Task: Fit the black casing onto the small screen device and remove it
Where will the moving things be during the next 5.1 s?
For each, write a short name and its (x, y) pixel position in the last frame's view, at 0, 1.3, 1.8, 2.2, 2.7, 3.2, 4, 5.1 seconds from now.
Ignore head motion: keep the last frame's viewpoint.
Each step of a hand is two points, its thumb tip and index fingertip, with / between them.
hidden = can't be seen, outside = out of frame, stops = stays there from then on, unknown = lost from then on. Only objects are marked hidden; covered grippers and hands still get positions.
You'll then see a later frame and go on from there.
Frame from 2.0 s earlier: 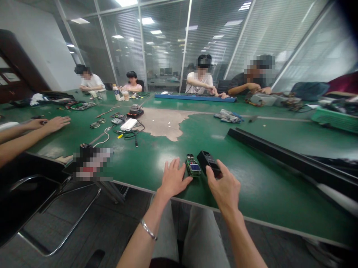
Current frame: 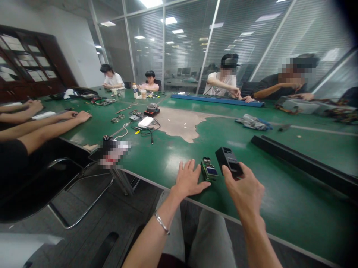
black plastic casing: (229, 162) (220, 164) (211, 166) (211, 169) (215, 164) (230, 174) (230, 174) (233, 169)
right hand: (225, 168)/(236, 163) (220, 168)/(232, 163) (210, 171)/(220, 165) (209, 174)/(219, 168) (214, 168)/(228, 162) (228, 179)/(240, 174) (227, 179)/(246, 172) (233, 174)/(245, 169)

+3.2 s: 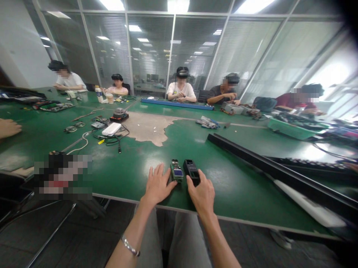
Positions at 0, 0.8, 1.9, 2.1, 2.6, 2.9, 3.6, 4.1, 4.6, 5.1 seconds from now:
black plastic casing: (191, 172) (191, 172) (193, 167) (186, 164) (178, 165) (177, 166) (176, 170) (175, 171) (176, 169) (177, 166)
left hand: (177, 182)/(171, 169) (176, 183)/(171, 170) (174, 183)/(172, 171) (172, 181)/(172, 172) (168, 179)/(169, 169) unknown
right hand: (190, 177)/(199, 170) (189, 178)/(202, 167) (192, 173)/(201, 165) (185, 169)/(195, 161) (177, 169)/(186, 161) (176, 171)/(185, 162) (174, 176)/(183, 166) (173, 177)/(184, 167) (174, 176)/(183, 169) (176, 170)/(185, 162)

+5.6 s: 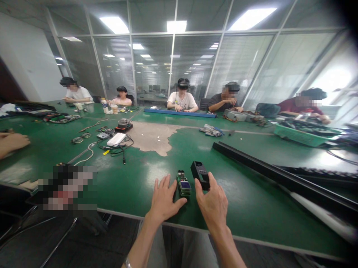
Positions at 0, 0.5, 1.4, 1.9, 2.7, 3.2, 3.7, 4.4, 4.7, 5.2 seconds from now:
black plastic casing: (200, 175) (205, 184) (203, 185) (202, 185) (202, 187) (202, 185) (202, 186) (184, 176) (182, 178) (182, 180)
left hand: (186, 199)/(178, 181) (185, 196)/(177, 180) (185, 195)/(178, 180) (185, 195)/(178, 180) (184, 195)/(178, 181) (184, 195)/(178, 180) (183, 193)/(178, 180) (180, 192)/(178, 181) (177, 190)/(176, 180) (176, 190)/(176, 180)
right hand: (199, 180)/(210, 173) (203, 190)/(215, 182) (198, 191)/(210, 183) (199, 192)/(211, 183) (199, 192)/(212, 179) (200, 191)/(213, 179) (201, 191)/(212, 179) (183, 180)/(191, 170) (182, 183)/(190, 171) (180, 186)/(193, 174)

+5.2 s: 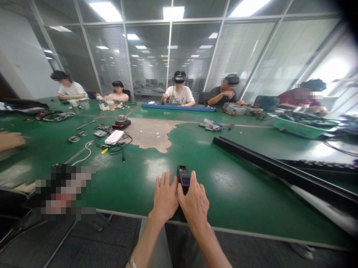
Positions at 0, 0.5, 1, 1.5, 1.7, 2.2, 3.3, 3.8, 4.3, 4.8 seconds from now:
black plastic casing: (183, 178) (184, 178) (185, 178) (185, 177) (188, 173) (200, 173) (209, 181) (211, 182) (208, 181) (200, 175)
left hand: (178, 188)/(177, 178) (178, 189)/(178, 179) (178, 191)/(178, 178) (181, 196)/(179, 179) (183, 195)/(181, 178) (185, 195)/(180, 179) (188, 193)/(179, 177) (186, 191)/(179, 177) unknown
right hand: (182, 183)/(194, 171) (183, 184)/(196, 172) (182, 183)/(196, 171) (185, 181)/(195, 169) (188, 178)/(198, 166) (200, 176)/(211, 167) (207, 186)/(223, 177) (208, 186)/(223, 174) (208, 187)/(215, 176) (205, 180)/(211, 171)

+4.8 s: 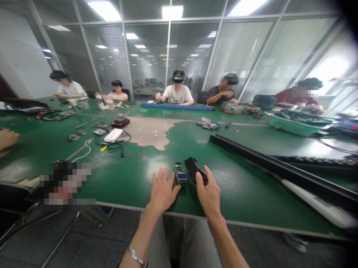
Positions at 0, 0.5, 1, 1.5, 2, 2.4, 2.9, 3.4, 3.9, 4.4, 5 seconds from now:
black plastic casing: (195, 170) (182, 167) (180, 167) (180, 167) (178, 172) (179, 172) (180, 173) (182, 168) (192, 165) (202, 174) (202, 175)
right hand: (199, 174)/(205, 166) (183, 171)/(191, 161) (181, 172)/(187, 160) (181, 171)/(187, 160) (177, 176)/(184, 165) (178, 178)/(190, 165) (178, 177)/(192, 166) (180, 173)/(195, 161) (191, 169)/(208, 159) (201, 178)/(217, 169) (199, 179)/(217, 171)

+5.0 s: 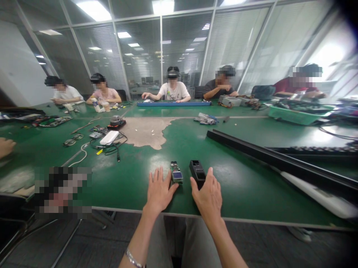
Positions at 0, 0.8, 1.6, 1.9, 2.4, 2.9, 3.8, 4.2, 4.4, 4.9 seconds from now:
black plastic casing: (197, 173) (196, 173) (174, 168) (173, 172) (174, 172) (175, 172) (185, 165) (195, 169) (197, 170) (197, 173)
left hand: (178, 184)/(171, 170) (177, 185)/(170, 172) (175, 189)/(170, 172) (172, 188)/(167, 170) (172, 186)/(169, 171) (169, 185)/(171, 171) (176, 186)/(170, 172) stops
right hand: (194, 178)/(212, 168) (196, 177)/(208, 168) (173, 173)/(184, 159) (173, 178)/(183, 164) (173, 179)/(186, 165) (172, 178)/(184, 165) (183, 170)/(199, 158) (193, 174)/(208, 163) (195, 174)/(210, 163) (193, 177)/(210, 167)

